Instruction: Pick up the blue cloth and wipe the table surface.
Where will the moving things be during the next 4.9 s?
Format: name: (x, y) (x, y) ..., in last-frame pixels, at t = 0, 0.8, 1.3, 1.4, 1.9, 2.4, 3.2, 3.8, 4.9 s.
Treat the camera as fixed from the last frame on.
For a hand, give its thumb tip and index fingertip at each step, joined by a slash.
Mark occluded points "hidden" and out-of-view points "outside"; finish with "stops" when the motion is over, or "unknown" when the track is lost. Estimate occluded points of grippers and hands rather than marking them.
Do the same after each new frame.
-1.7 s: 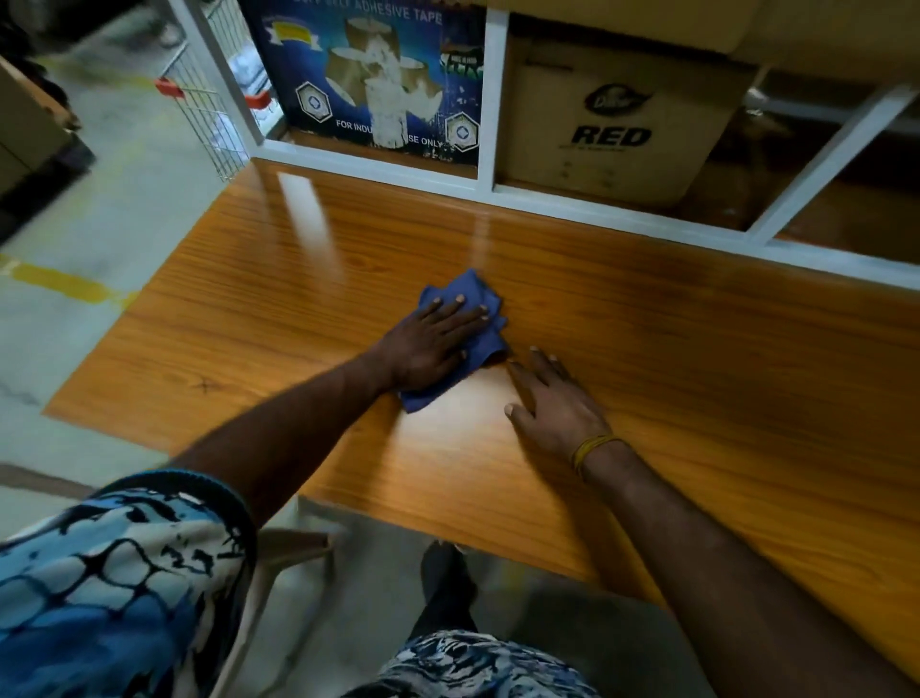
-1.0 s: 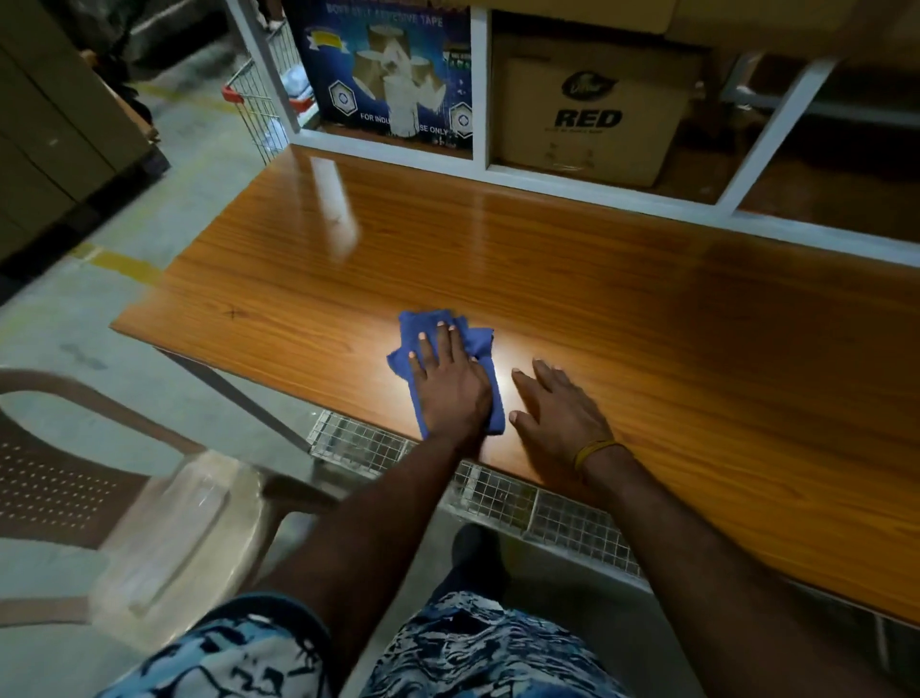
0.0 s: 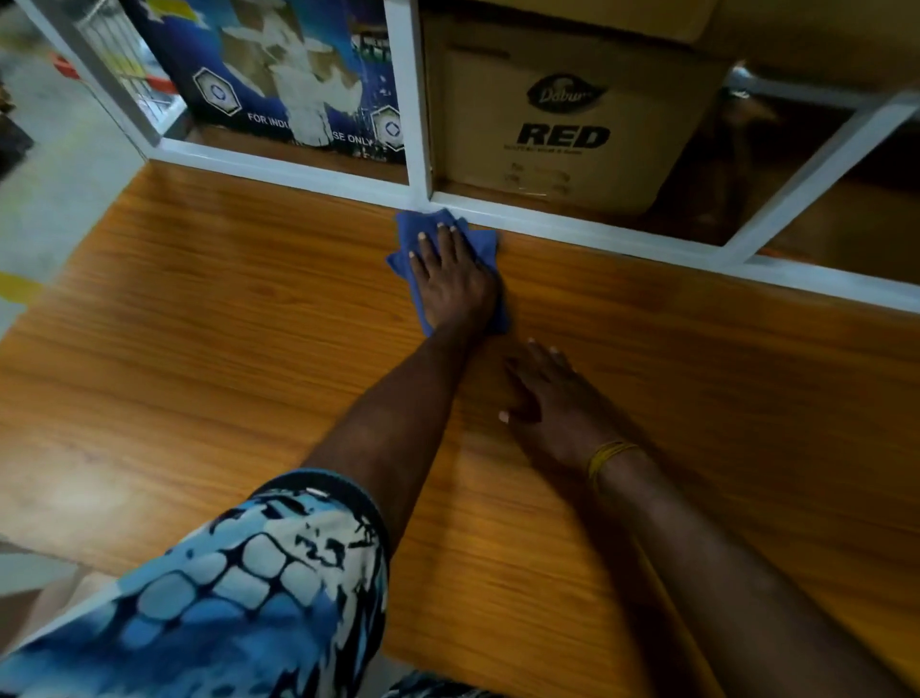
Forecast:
blue cloth: (448, 268) (500, 378) (526, 548) (531, 568) (547, 493) (566, 312) (607, 421) (673, 656) (699, 354)
left hand: (474, 264)/(449, 235) (510, 406)/(528, 361) (557, 572)/(555, 504) (568, 585)/(554, 511) (582, 486)/(540, 444) (597, 317)/(570, 283) (613, 446)/(630, 398) (714, 652)/(651, 591) (732, 362)/(713, 318)
right hand: (502, 411)/(508, 352) (546, 471)/(548, 418) (619, 602)/(613, 531) (629, 613)/(623, 541) (644, 541)/(640, 484) (643, 470)/(638, 420) (672, 491)/(664, 441) (727, 540)/(712, 483) (811, 482)/(804, 433)

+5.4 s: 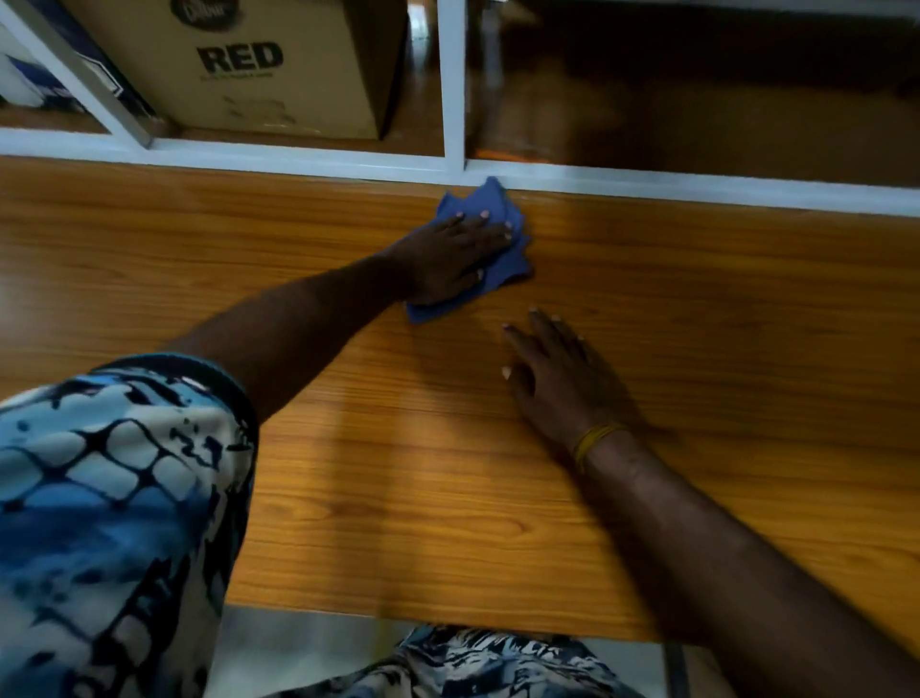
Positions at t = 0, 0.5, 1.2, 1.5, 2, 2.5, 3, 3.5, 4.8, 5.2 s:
blue cloth: (471, 250) (446, 411) (526, 547) (531, 521) (519, 341) (543, 235) (598, 332) (627, 508) (645, 284) (689, 256)
left hand: (479, 272)/(505, 232) (465, 433)/(484, 384) (560, 534)/(517, 482) (564, 506)/(514, 462) (550, 337)/(514, 310) (578, 233)/(551, 203) (606, 357)/(620, 311) (665, 535)/(660, 465) (676, 279)/(636, 257) (713, 270)/(711, 229)
right hand: (512, 365)/(509, 322) (519, 371)/(509, 328) (588, 477)/(571, 426) (615, 470)/(606, 419) (631, 409)/(620, 368) (628, 405)/(623, 356) (653, 442)/(648, 391) (733, 535)/(723, 478) (744, 427)/(744, 380) (744, 420)/(743, 374)

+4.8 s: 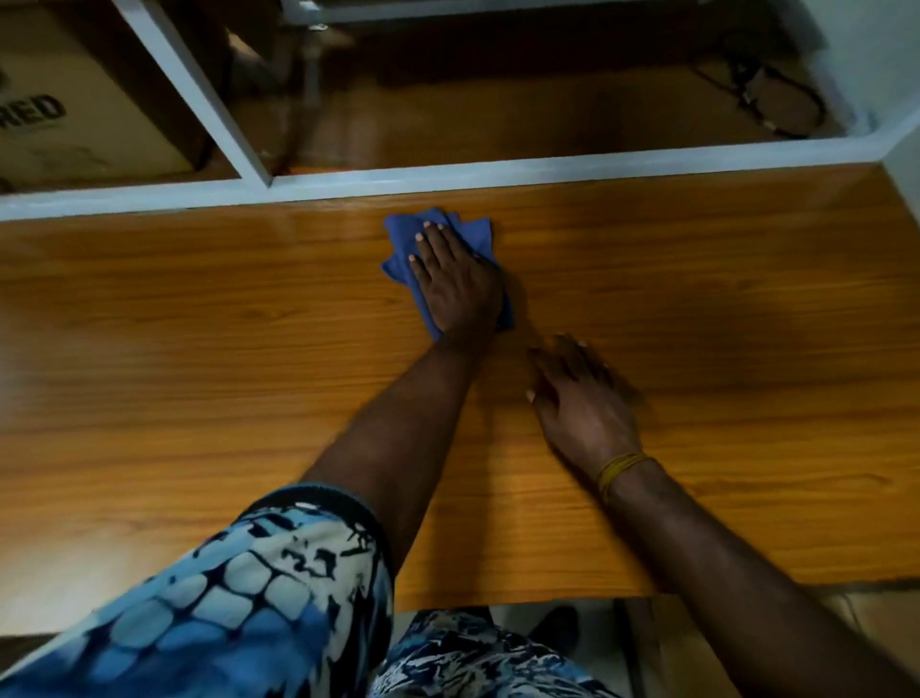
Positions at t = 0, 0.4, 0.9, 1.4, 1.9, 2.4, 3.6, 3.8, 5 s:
blue cloth: (447, 269) (487, 238) (530, 352) (571, 493) (587, 503) (637, 475) (606, 222) (628, 225) (805, 469)
left hand: (467, 260)/(440, 246) (506, 248)/(505, 210) (545, 374)/(561, 331) (611, 517)/(606, 455) (512, 466)/(507, 429) (549, 430)/(550, 404) (570, 350)/(570, 329) (575, 353)/(570, 327) (687, 429)/(689, 405)
right hand: (533, 389)/(534, 345) (533, 383)/(534, 340) (578, 446)/(572, 398) (634, 504)/(627, 457) (543, 482)/(605, 444) (588, 453)/(644, 423) (574, 228)/(580, 191) (595, 225)/(617, 195) (754, 444)/(810, 418)

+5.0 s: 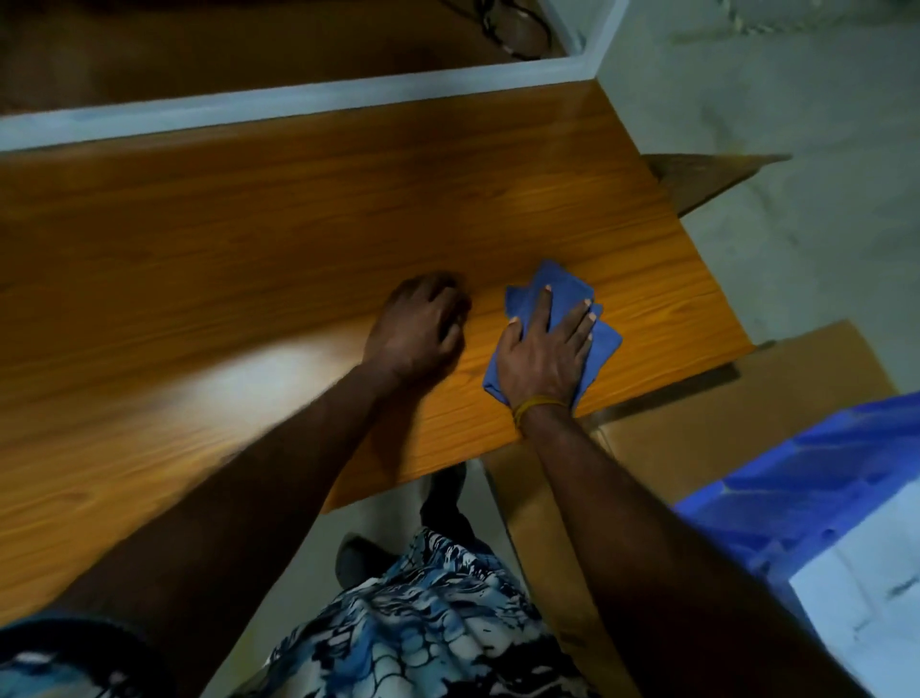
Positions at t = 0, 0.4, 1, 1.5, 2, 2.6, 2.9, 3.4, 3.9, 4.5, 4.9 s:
blue cloth: (555, 334) (537, 232) (471, 132) (536, 205) (613, 337) (676, 294) (642, 215) (588, 119) (515, 160) (419, 328) (297, 418)
left hand: (457, 322)/(460, 302) (465, 255)/(461, 236) (459, 216)/(452, 202) (465, 227)/(455, 217) (505, 300)/(509, 276) (553, 267)/(555, 249) (548, 227)/(544, 211) (534, 204)/(534, 188) (477, 229)/(468, 217) (321, 393)/(320, 371) (162, 517)/(160, 488)
right hand: (516, 323)/(553, 292) (504, 230)/(515, 196) (442, 134)/(444, 100) (506, 201)/(527, 178) (586, 315)/(624, 306) (655, 272)/(688, 263) (621, 199)/(650, 183) (566, 110)/(584, 88) (489, 167)/(487, 133) (385, 341)/(383, 294) (257, 439)/(255, 383)

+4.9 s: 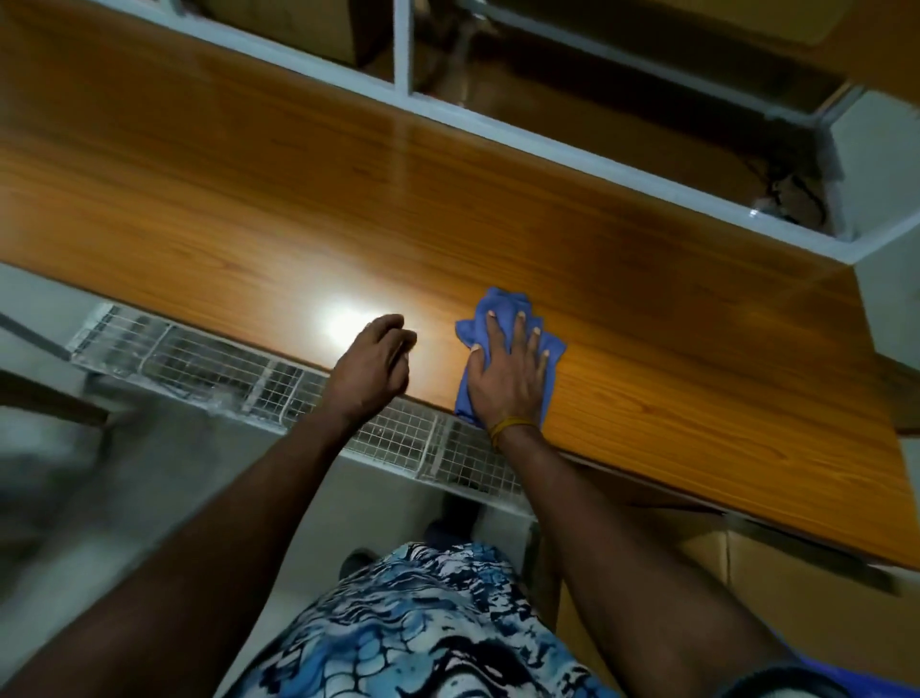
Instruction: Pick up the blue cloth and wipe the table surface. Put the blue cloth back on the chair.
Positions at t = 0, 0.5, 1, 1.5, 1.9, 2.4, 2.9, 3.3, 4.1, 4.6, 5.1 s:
blue cloth: (507, 354) (367, 301) (31, 218) outside outside outside outside outside outside outside hidden
left hand: (400, 356)/(407, 340) (268, 315)/(273, 298) (0, 227)/(12, 212) outside outside outside outside outside outside outside (146, 576)/(178, 551)
right hand: (477, 349)/(497, 315) (337, 299)/(345, 267) (23, 200)/(36, 200) outside outside outside outside outside outside outside (182, 651)/(210, 599)

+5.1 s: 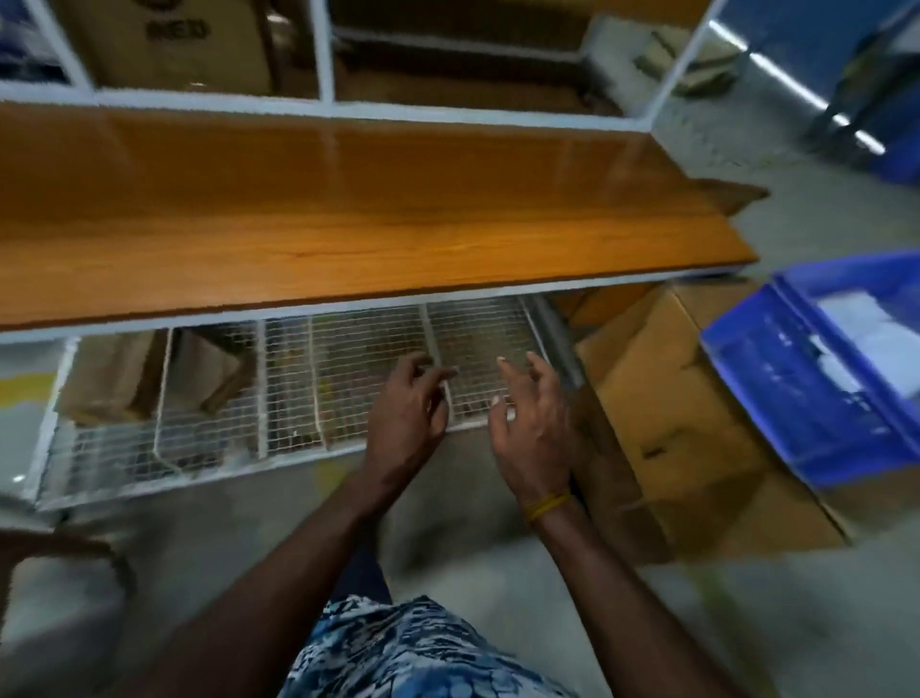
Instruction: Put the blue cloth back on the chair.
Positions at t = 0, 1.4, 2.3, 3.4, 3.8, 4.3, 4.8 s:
blue plastic crate of white pouches: (841, 360) outside (891, 325) (785, 124) (777, 110) (751, 104) (750, 108)
left hand: (438, 400)/(450, 375) (871, 282)/(879, 266) (815, 270)/(829, 271) (665, 130)/(667, 120) (696, 111)/(685, 108) (662, 104)/(645, 100) (655, 116)/(638, 101)
right hand: (500, 399)/(502, 360) outside outside (814, 152)/(811, 142) (786, 118)/(779, 111) (733, 107)/(725, 106) (706, 116)/(705, 110)

